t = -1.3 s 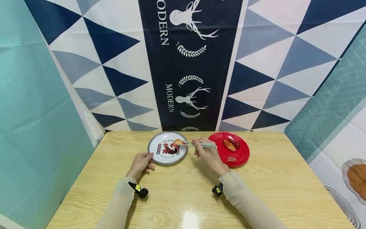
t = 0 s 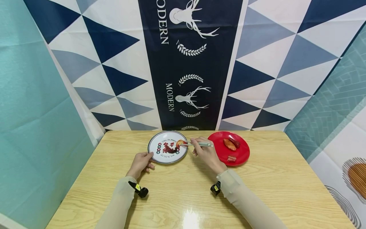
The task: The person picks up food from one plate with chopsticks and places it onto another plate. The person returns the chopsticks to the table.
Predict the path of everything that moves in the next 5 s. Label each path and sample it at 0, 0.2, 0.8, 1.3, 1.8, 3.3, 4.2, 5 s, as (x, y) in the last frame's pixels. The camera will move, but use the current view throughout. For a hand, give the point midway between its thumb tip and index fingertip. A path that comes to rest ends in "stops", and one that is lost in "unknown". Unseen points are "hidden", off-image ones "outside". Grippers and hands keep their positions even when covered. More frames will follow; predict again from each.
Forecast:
pale green chopsticks: (199, 144) (199, 144) (200, 146) (199, 146) (205, 147) (240, 163) (273, 168) (280, 169)
right hand: (196, 142) (196, 142) (199, 143) (197, 145) (207, 147) (241, 158) (275, 163) (281, 162)

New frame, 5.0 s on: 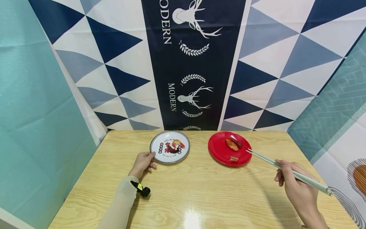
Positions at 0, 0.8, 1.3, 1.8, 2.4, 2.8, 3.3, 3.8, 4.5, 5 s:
pale green chopsticks: (284, 169) (281, 168) (278, 164) (275, 163) (278, 161) (274, 156) (268, 153) (261, 153) (256, 156) (251, 156)
right hand: (284, 162) (282, 162) (279, 159) (276, 158) (280, 156) (275, 154) (268, 153) (259, 153) (251, 156) (247, 156)

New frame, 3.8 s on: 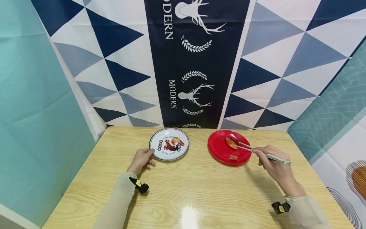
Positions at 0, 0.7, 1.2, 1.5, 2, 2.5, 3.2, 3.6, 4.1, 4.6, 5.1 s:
pale green chopsticks: (261, 153) (256, 156) (251, 155) (250, 154) (250, 152) (251, 150) (252, 148) (252, 148) (254, 150) (257, 150) (260, 149)
right hand: (259, 152) (251, 156) (247, 155) (245, 155) (246, 152) (249, 150) (254, 148) (256, 148) (255, 149) (260, 144) (266, 143)

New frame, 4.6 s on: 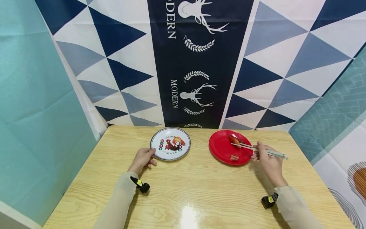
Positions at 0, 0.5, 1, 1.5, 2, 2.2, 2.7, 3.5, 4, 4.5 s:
pale green chopsticks: (259, 150) (262, 150) (264, 150) (265, 150) (266, 150) (266, 150) (260, 154) (263, 152) (266, 152) (259, 156)
orange-brown chicken wing: (235, 141) (236, 142) (237, 143) (237, 144) (237, 144) (237, 145) (236, 147) (237, 146) (236, 149) (231, 148)
right hand: (261, 145) (268, 144) (270, 143) (272, 143) (273, 144) (272, 144) (262, 152) (269, 146) (273, 145) (260, 155)

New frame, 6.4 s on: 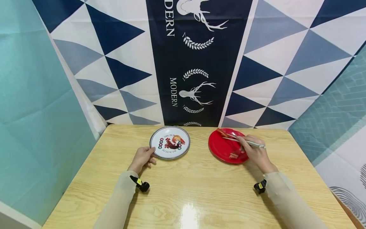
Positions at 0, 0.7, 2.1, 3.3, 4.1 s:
pale green chopsticks: (244, 141) (250, 142) (261, 147) (268, 150) (271, 152)
orange-brown chicken wing: (223, 134) (226, 134) (233, 138) (236, 139) (236, 139)
right hand: (244, 142) (253, 137) (267, 141) (274, 144) (277, 145)

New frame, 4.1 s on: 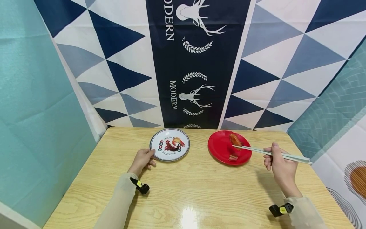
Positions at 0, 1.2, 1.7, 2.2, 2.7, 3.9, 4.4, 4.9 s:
pale green chopsticks: (269, 153) (273, 154) (273, 155) (273, 154) (273, 153) (267, 152) (262, 150) (261, 149)
orange-brown chicken wing: (235, 141) (235, 141) (235, 141) (236, 140) (235, 140) (231, 138) (227, 137) (226, 136)
right hand: (275, 146) (279, 147) (279, 147) (279, 146) (279, 145) (274, 144) (269, 143) (268, 142)

